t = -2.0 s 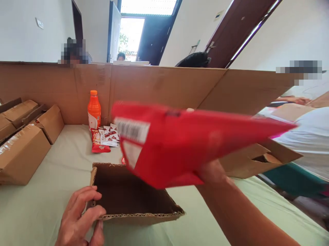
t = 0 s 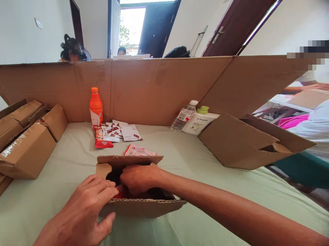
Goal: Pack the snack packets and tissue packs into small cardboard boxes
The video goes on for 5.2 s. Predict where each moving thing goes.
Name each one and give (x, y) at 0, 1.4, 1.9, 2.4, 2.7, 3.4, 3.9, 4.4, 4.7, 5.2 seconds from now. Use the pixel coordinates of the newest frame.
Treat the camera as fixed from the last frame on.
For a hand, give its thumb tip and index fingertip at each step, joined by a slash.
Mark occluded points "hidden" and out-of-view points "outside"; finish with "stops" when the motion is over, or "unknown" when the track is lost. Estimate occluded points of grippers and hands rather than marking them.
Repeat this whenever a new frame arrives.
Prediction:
small cardboard box: (139, 191) (140, 188) (142, 191) (144, 195) (144, 197) (142, 201) (140, 197) (141, 201) (142, 203) (142, 203)
red snack packet: (121, 193) (142, 203) stops
pink and white snack packet: (140, 152) (179, 136) (142, 177) (127, 181) (123, 180) (123, 188) (131, 187) (135, 187) stops
left hand: (107, 207)/(121, 200) (123, 215)/(137, 191) unknown
right hand: (131, 190)/(131, 191) (188, 141)/(187, 142) (149, 173)/(145, 180) (138, 182)/(136, 183) (134, 181)/(134, 184) (139, 187)/(137, 188) (157, 195)/(152, 197) (156, 196)/(155, 199) (167, 191)/(159, 191) (193, 216)/(170, 187)

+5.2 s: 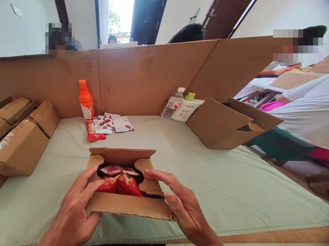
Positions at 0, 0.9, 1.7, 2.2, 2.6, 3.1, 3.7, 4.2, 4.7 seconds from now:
small cardboard box: (127, 186) (124, 176) (123, 182) (96, 188) (67, 187) (55, 166) (59, 138) (59, 136) (58, 128)
left hand: (90, 204)/(106, 182) (93, 174)/(89, 155) (93, 200)/(98, 172) (69, 210)/(71, 184) (46, 213)/(45, 192) (47, 186)/(37, 175) (57, 149)/(52, 144) (57, 147)/(53, 143) (60, 135)/(54, 131)
right hand: (168, 191)/(151, 169) (146, 170)/(138, 162) (149, 203)/(144, 171) (124, 197)/(116, 169) (95, 177)/(87, 156) (78, 148)/(78, 139) (72, 147)/(69, 130) (71, 151)/(62, 135) (63, 141)/(60, 126)

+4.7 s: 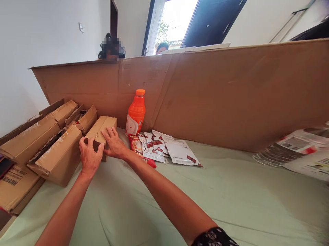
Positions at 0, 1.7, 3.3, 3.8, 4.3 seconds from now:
small cardboard box: (101, 135) (99, 126) stops
red snack packet: (139, 149) (139, 149) (139, 149) (158, 154) (250, 244)
left hand: (101, 145)/(96, 138) (164, 229)/(164, 209) unknown
right hand: (102, 150)/(101, 132) outside (155, 178)/(151, 167) (172, 159)/(169, 164) outside

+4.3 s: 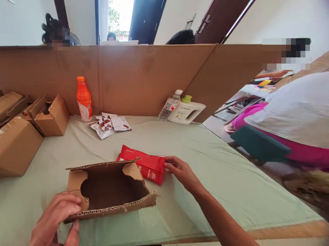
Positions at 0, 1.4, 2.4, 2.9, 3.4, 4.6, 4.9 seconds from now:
small cardboard box: (111, 191) (112, 196) (107, 205) (109, 199) (117, 205) (121, 208) (121, 206)
red snack packet: (143, 164) (170, 142) (103, 194) (110, 188) (105, 205) (96, 203) (99, 200)
left hand: (72, 216)/(80, 214) (69, 225)/(75, 223) (68, 226)/(75, 227) (72, 221)/(79, 219) (71, 224)/(79, 221) (74, 225)/(82, 209) (74, 220)/(80, 199)
right hand: (162, 160)/(160, 161) (165, 148)/(169, 143) (122, 199)/(124, 204) (121, 191)/(124, 196) (117, 209)/(113, 213) (105, 205)/(81, 179) (110, 208)/(97, 194)

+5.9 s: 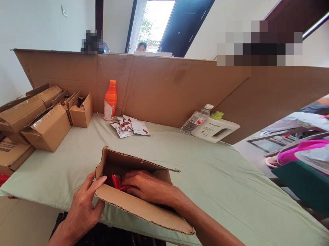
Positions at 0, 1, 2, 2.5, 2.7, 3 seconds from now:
small cardboard box: (139, 193) (143, 180) (139, 174) (142, 174) (144, 174) (146, 174)
red snack packet: (119, 183) (125, 181) (134, 179) stops
white Super Meal pouch: (140, 128) (140, 128) (140, 128) (144, 123) (158, 120) (181, 117)
left hand: (97, 194)/(106, 176) (97, 184)/(105, 176) (99, 181)/(109, 180) unknown
right hand: (126, 189)/(120, 191) (141, 187)/(131, 178) (147, 131)/(145, 126) (146, 125)/(146, 126) (169, 122)/(162, 123) (198, 121)/(193, 121)

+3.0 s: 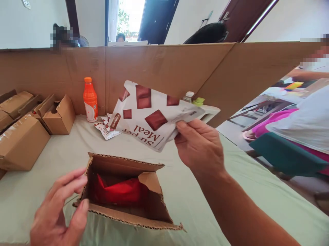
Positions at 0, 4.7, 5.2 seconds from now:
white Super Meal pouch: (157, 118) hidden (133, 217)
white Super Meal pouches: (106, 125) (112, 123) (122, 132)
right hand: (174, 121)/(170, 121) (114, 131)/(115, 128) (133, 134)/(130, 138)

